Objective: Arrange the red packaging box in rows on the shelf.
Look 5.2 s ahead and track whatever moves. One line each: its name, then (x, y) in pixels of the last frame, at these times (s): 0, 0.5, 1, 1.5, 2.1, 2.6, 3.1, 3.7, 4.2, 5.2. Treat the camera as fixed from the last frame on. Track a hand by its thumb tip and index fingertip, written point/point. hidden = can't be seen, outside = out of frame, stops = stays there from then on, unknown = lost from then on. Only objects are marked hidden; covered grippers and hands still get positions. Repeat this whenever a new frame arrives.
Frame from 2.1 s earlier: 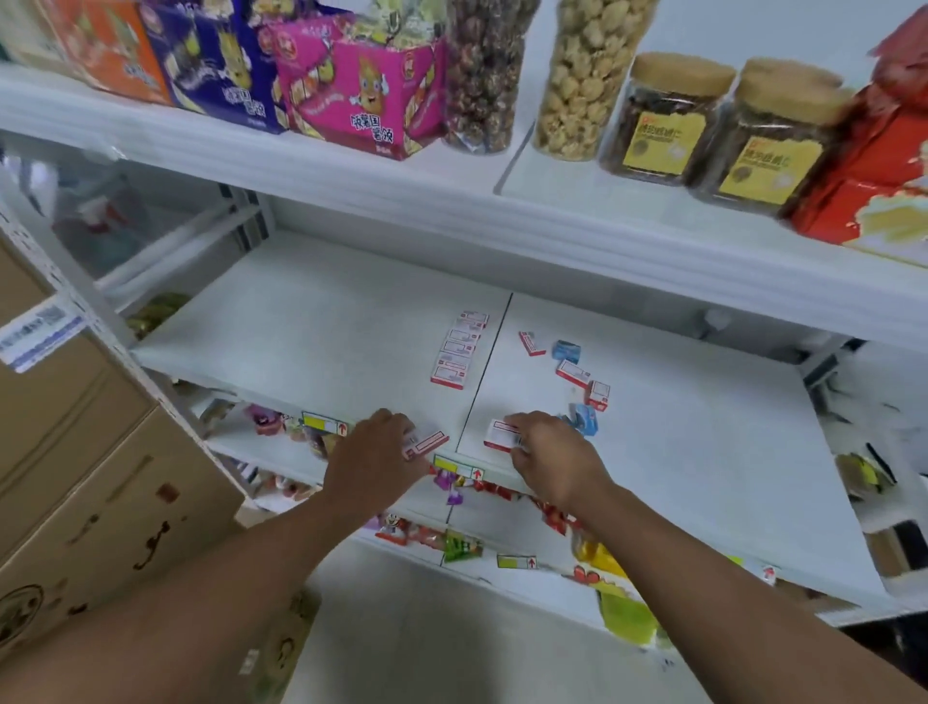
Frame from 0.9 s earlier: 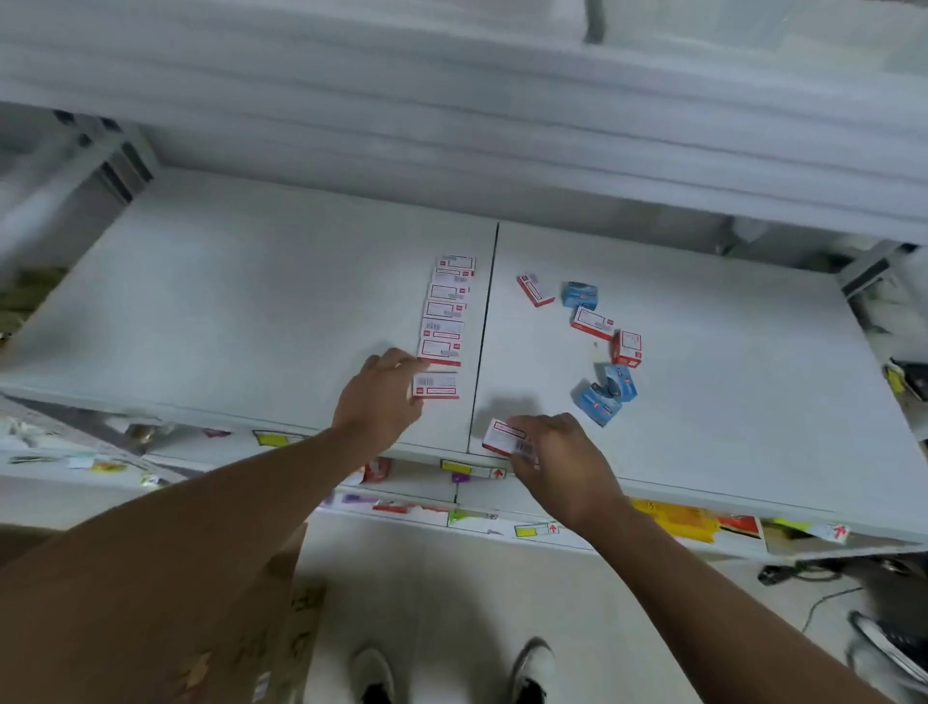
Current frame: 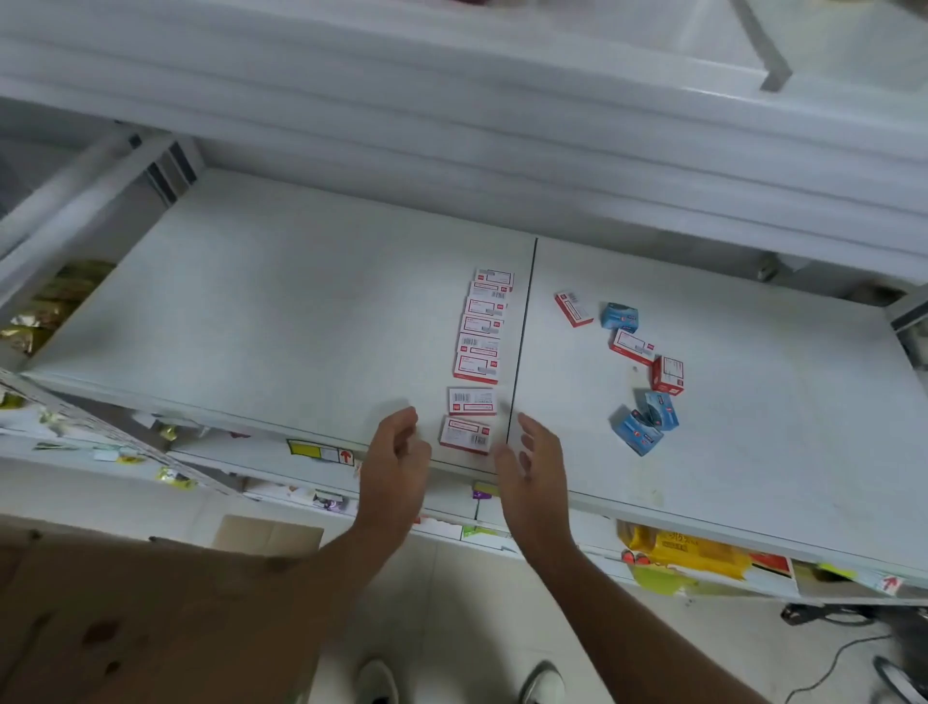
flat red and white box: (473, 401) (474, 398) (475, 379) (474, 358) (473, 347) stops
flat red and white box: (465, 434) (470, 419) (472, 397) (468, 377) (471, 365) stops
left hand: (425, 443)/(421, 416) (456, 404)/(454, 396) (458, 397)/(448, 368) (473, 376)/(468, 350) (445, 365)/(444, 348) (528, 364)/(524, 322) (580, 438)/(563, 391) (628, 550)/(609, 478) (692, 529)/(655, 456) (621, 423)/(599, 384)
right hand: (496, 439)/(507, 415) (482, 424)/(510, 394) (487, 398)/(494, 375) (487, 367)/(481, 352) (537, 360)/(528, 360) (638, 366)/(632, 348) (666, 457)/(654, 412) (763, 598)/(760, 530) (824, 549)/(806, 476) (690, 445)/(694, 435)

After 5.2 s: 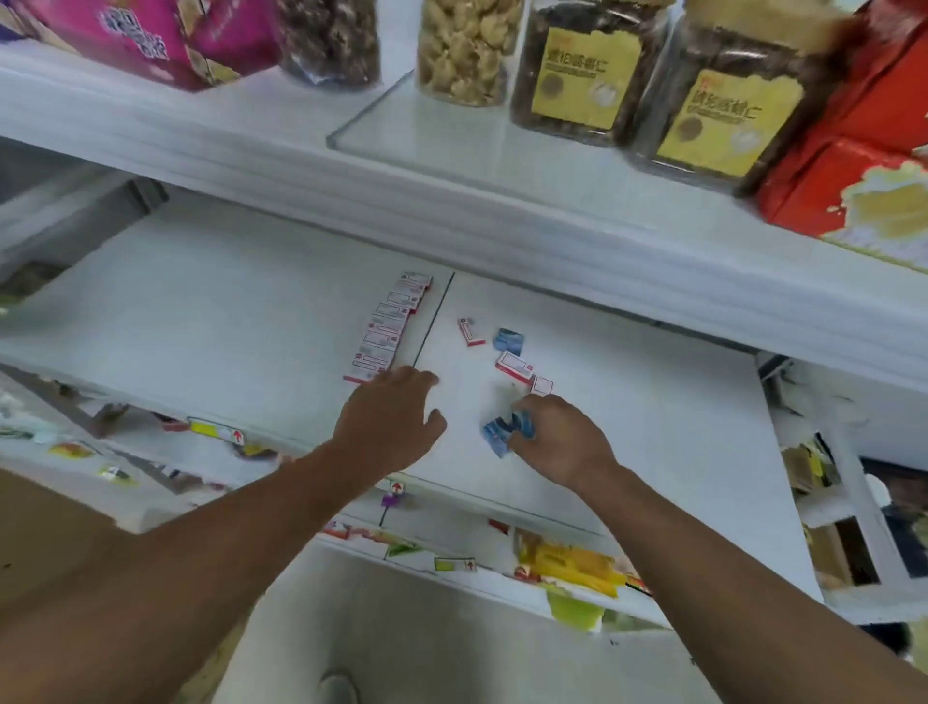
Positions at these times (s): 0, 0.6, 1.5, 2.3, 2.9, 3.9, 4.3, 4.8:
flat red and white box: (471, 331) (471, 331) hidden (383, 382) (344, 439) (328, 410) (355, 407) (348, 397)
flat red and white box: (515, 367) (508, 363) (544, 385) (488, 389) (477, 430) (423, 455) (416, 473) (360, 430)
left hand: (441, 407)/(435, 378) (437, 407)/(441, 381) (478, 345)/(461, 326) (381, 398)/(385, 367) (346, 466)/(347, 428) (316, 421)/(332, 385) (350, 414)/(362, 391) (302, 416)/(310, 403)
right hand: (509, 436)/(519, 430) (502, 373)/(514, 360) (543, 397)/(545, 377) (488, 405)/(482, 381) (477, 445)/(469, 413) (414, 468)/(415, 441) (407, 485)/(407, 466) (354, 434)/(358, 411)

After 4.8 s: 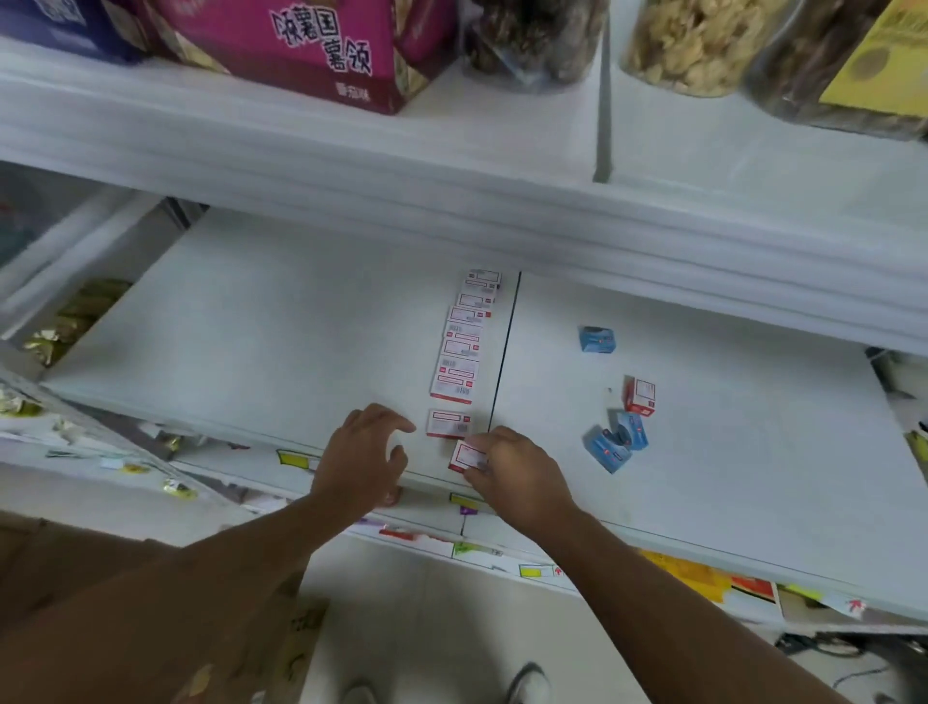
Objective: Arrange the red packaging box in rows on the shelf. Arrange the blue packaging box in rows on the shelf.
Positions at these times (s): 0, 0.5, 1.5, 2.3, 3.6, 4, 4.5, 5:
flat red and white box: (448, 422) (448, 422) (449, 413) (451, 396) hidden hidden hidden (455, 396)
flat red and white box: (468, 457) (446, 452) (449, 440) (451, 419) hidden hidden (448, 414) (448, 414)
left hand: (404, 446)/(410, 430) (388, 458)/(401, 449) (421, 412)/(421, 399) (429, 377)/(434, 370) (515, 432)/(520, 398) (622, 510)/(604, 456) (621, 517)/(601, 459) (599, 510)/(589, 451)
right hand: (467, 465)/(464, 437) (450, 458)/(452, 440) (467, 422)/(475, 404) (474, 396)/(477, 381) (638, 502)/(644, 464) (766, 544)/(756, 481) (763, 549)/(749, 486) (740, 553)/(725, 500)

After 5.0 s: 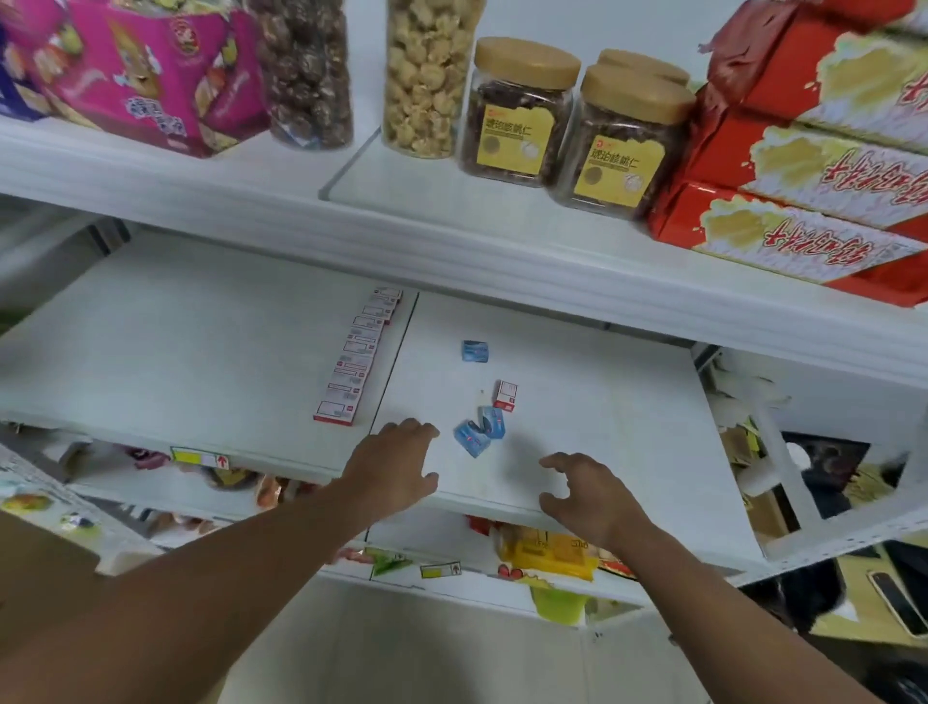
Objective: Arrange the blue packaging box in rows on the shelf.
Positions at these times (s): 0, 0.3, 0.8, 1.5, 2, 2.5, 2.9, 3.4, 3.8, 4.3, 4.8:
small blue box: (471, 437) (471, 437) (474, 443) (394, 458) (397, 439) (409, 444) (408, 454) (423, 395) (413, 401) stops
small blue box: (492, 421) (492, 421) (492, 421) (489, 427) (480, 431) (501, 459) (493, 474) (480, 479) (450, 455) (403, 423) (403, 421)
left hand: (437, 471)/(436, 427) (459, 455)/(470, 419) (464, 446)/(474, 424) (394, 467)/(388, 439) (399, 451)/(394, 424) (411, 458)/(407, 425) (407, 470)/(401, 445) (418, 406)/(418, 389) (405, 411)/(415, 386) (355, 418)/(369, 399) (375, 431)/(381, 407)
right hand: (542, 497)/(539, 460) (539, 471)/(531, 444) (527, 440)/(515, 419) (509, 434)/(487, 423) (485, 446)/(473, 420) (503, 478)/(495, 450) (494, 493)/(483, 463) (483, 494)/(477, 471) (453, 469)/(449, 447) (408, 435)/(410, 412) (444, 414)/(440, 413)

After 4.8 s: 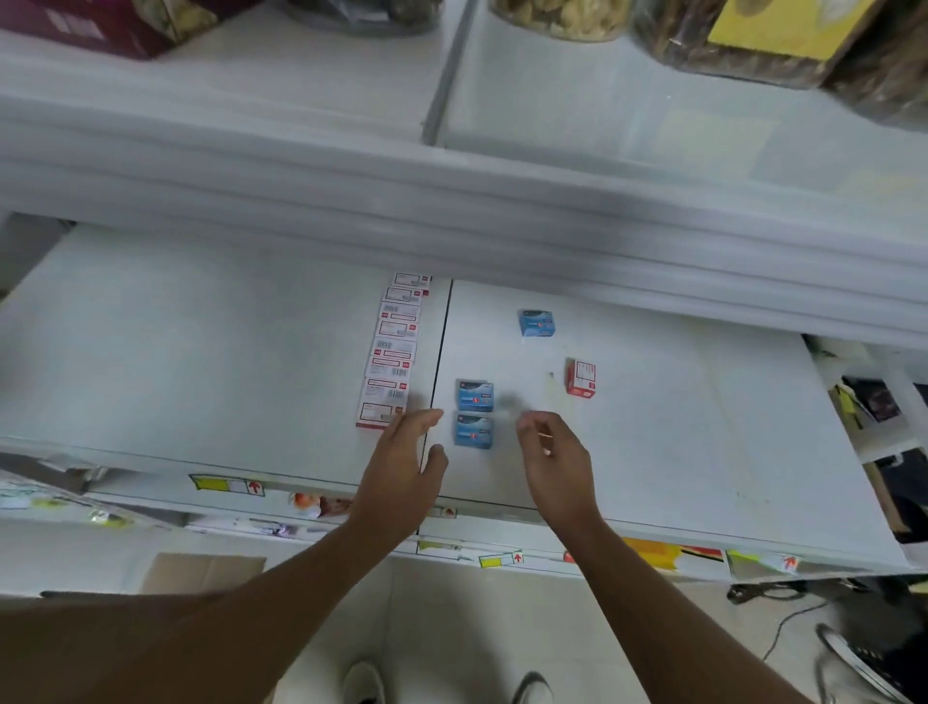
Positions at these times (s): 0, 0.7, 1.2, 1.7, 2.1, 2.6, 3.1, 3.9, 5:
thick red and white box: (580, 377) (580, 377) (580, 377) (580, 377) (580, 377) (580, 377) (580, 377) (578, 391) (668, 435)
small blue box: (473, 431) (477, 417) (474, 406) stops
small blue box: (536, 322) (536, 322) (536, 322) (536, 322) (536, 322) (536, 322) (536, 322) (536, 322) (582, 344)
left hand: (439, 447)/(442, 413) (454, 385)/(459, 382) (456, 379)/(468, 379) (483, 384)/(471, 350) (539, 421)/(518, 378) (572, 501)/(551, 447) (582, 502)/(563, 450) (570, 484)/(549, 451) (567, 359)/(565, 355)
right hand: (526, 422)/(518, 418) (507, 396)/(482, 388) (503, 382)/(479, 379) (581, 414)/(580, 383) (638, 436)/(622, 393) (683, 526)/(660, 464) (700, 514)/(667, 452) (603, 389)/(566, 389) (685, 446)/(654, 419)

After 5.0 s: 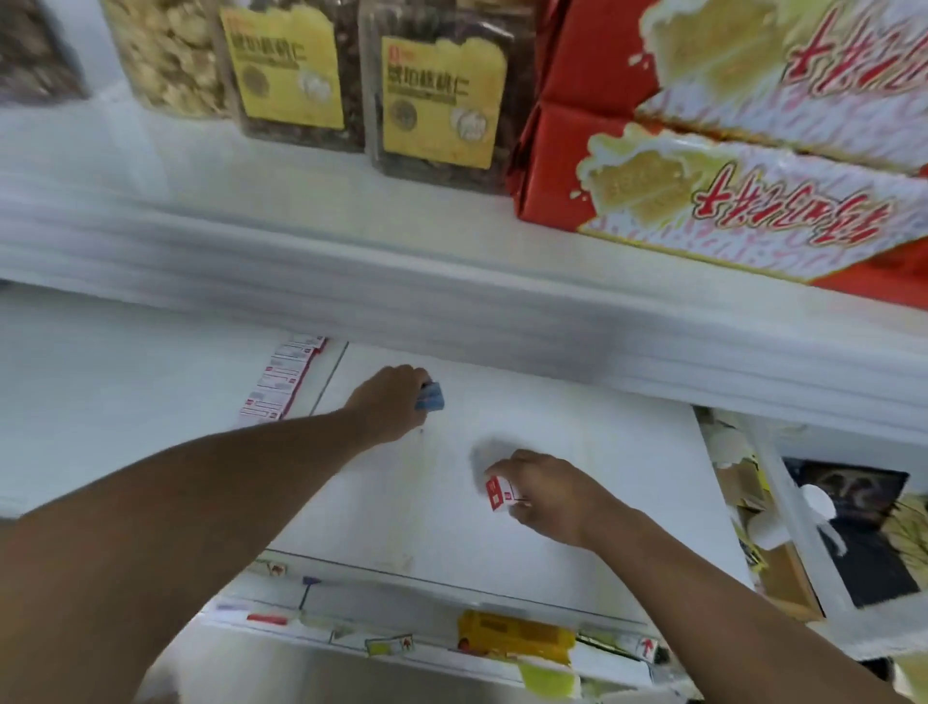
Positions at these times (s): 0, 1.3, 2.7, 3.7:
thick red and white box: (502, 491) (346, 601) (317, 552) (289, 520)
small blue box: (429, 396) (165, 574) (305, 484) (305, 484)
left hand: (413, 411)/(412, 407) (163, 592)/(175, 525) (250, 517)/(267, 481) (253, 513)/(264, 492)
right hand: (514, 501)/(489, 472) (360, 617)/(331, 565) (327, 571)/(325, 522) (316, 517)/(332, 491)

